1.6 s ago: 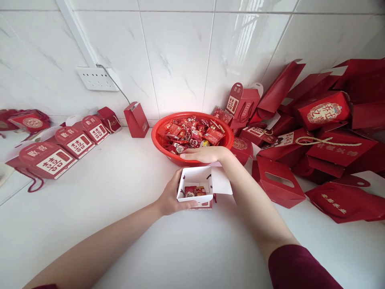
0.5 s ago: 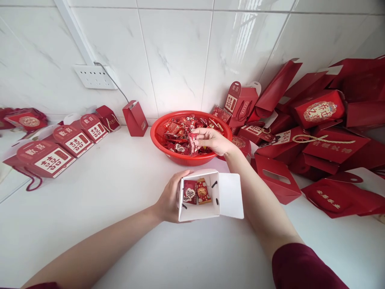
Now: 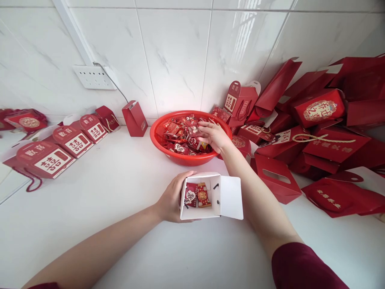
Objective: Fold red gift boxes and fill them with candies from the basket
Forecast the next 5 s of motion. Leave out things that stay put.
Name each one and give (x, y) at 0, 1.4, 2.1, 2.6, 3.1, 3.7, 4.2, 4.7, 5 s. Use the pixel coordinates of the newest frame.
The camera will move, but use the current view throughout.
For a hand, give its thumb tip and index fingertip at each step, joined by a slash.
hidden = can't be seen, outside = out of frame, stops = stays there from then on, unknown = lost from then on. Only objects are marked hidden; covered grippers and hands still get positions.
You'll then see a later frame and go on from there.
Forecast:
red gift box with double-happiness print and cord: (200, 196) (198, 188) (197, 186) (197, 184) (197, 185) (199, 191) (195, 182) (195, 188) (196, 192)
red candy packet with gold print: hidden hidden hidden (198, 143) (196, 146) (196, 145) (190, 156) (197, 194) (197, 194)
left hand: (196, 223)/(191, 173) (196, 211)/(189, 168) (197, 206)/(189, 167) (197, 203)/(190, 166) (197, 203)/(189, 166) (197, 213)/(189, 168) (198, 199)/(184, 161) (192, 205)/(184, 162) (166, 174)/(174, 169)
right hand: (199, 128)/(199, 124) (194, 153)/(186, 152) (198, 149)/(200, 155) (202, 152)/(196, 149) (197, 140)/(201, 140) (197, 140)/(200, 141) (199, 147)/(195, 151) (223, 169)/(218, 161) (247, 211)/(244, 162)

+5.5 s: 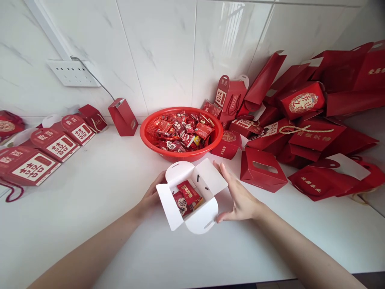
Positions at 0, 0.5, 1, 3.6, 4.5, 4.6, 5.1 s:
red gift box with double-happiness print and cord: (189, 197) (188, 201) (190, 205) outside outside outside outside
left hand: (168, 188)/(176, 169) (176, 192)/(180, 173) (170, 199)/(188, 185) (25, 186)/outside (29, 177)/outside (27, 175)/outside unknown
right hand: (217, 224)/(222, 165) (201, 240)/(198, 191) (202, 204)/(202, 184) (205, 217)/(193, 206) (204, 218)/(192, 207) (203, 218)/(192, 207) (235, 176)/(228, 166)

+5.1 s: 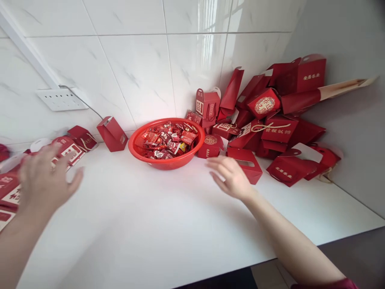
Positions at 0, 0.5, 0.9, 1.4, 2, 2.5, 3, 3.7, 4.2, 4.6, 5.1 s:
red gift box with round gold emblem: (211, 146) (211, 146) (211, 146) (211, 146) (210, 145) (220, 124) (180, 201) (177, 203) (175, 200) (174, 193) (169, 192)
right hand: (214, 175)/(206, 167) (268, 141)/(265, 137) (243, 152)/(243, 150) (227, 148)/(229, 145) (215, 139)/(222, 136) (231, 122)/(231, 111) (187, 178)/(183, 181) (195, 172)/(188, 183) (197, 184)/(190, 188) (194, 188)/(189, 193) (184, 189)/(182, 195)

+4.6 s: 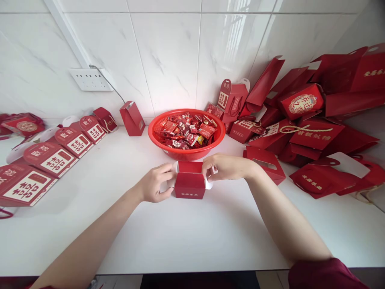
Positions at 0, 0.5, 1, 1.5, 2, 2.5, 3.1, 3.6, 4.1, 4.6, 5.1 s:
red gift box with round gold emblem: (190, 181) (185, 180) (186, 179) (185, 186) (191, 193) (187, 188) (193, 184) (190, 183) (190, 181) (188, 175) (188, 175)
dark red candy packet with white lettering: hidden hidden hidden hidden hidden hidden hidden hidden (177, 144) (177, 141) (192, 175)
left hand: (170, 185)/(176, 184) (174, 172)/(174, 180) (181, 189)/(167, 189) (185, 186)/(167, 188) (188, 203)/(169, 196) (186, 204)/(182, 160) (192, 197)/(189, 166) (189, 199)/(189, 167) (189, 198)/(188, 167) (189, 188)/(183, 161) (189, 188)/(184, 162)
right hand: (212, 180)/(206, 184) (202, 180)/(199, 184) (203, 186)/(197, 189) (189, 190)/(198, 196) (199, 173)/(204, 170) (186, 161)/(186, 171) (202, 147)/(203, 158) (184, 156)/(186, 156) (183, 150)/(182, 150) (185, 142)/(184, 145) (199, 117)/(196, 126)

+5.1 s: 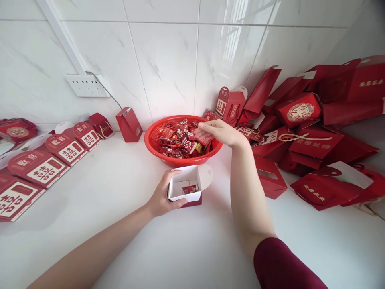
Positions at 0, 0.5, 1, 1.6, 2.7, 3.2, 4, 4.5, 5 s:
red gift box with round gold emblem: (186, 187) (186, 186) (185, 186) (186, 186) (188, 188) (186, 186) (187, 186) (187, 188) (191, 198)
yellow wrapped candy: (198, 148) hidden hidden (193, 149) (189, 145) (189, 164) (183, 186) stops
left hand: (186, 201)/(182, 172) (186, 200)/(182, 172) (187, 200)/(183, 173) (186, 201)/(182, 173) (188, 207)/(182, 175) (186, 200)/(179, 168) (186, 202)/(178, 167) (187, 209)/(175, 168) (189, 216)/(184, 179)
right hand: (197, 125)/(195, 135) (189, 146)/(191, 149) (201, 149)/(195, 142) (195, 148)/(194, 148) (192, 136)/(197, 138) (189, 152)/(190, 151) (191, 148)/(186, 151) (176, 135)/(171, 133) (177, 143)/(171, 141)

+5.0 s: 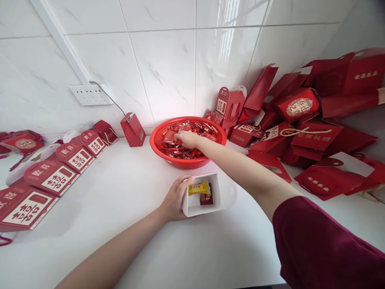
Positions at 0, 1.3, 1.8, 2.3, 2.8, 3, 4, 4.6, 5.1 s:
red gift box with round gold emblem: (202, 195) (200, 189) (203, 190) (204, 196) (207, 195) (207, 196) (208, 193) (200, 191) (199, 187)
left hand: (200, 213)/(194, 177) (199, 209)/(186, 169) (182, 202)/(184, 168) (180, 191)/(188, 171) (189, 219)/(203, 190) (184, 201)/(200, 188) (193, 200)/(199, 184) (197, 206)/(203, 191) (192, 200)/(193, 178)
right hand: (182, 144)/(176, 142) (216, 209)/(225, 164) (218, 205)/(223, 167) (218, 213)/(213, 173) (223, 187)/(220, 166) (226, 188)/(214, 177) (219, 196)/(211, 181) (216, 202)/(207, 182) (217, 201)/(210, 180)

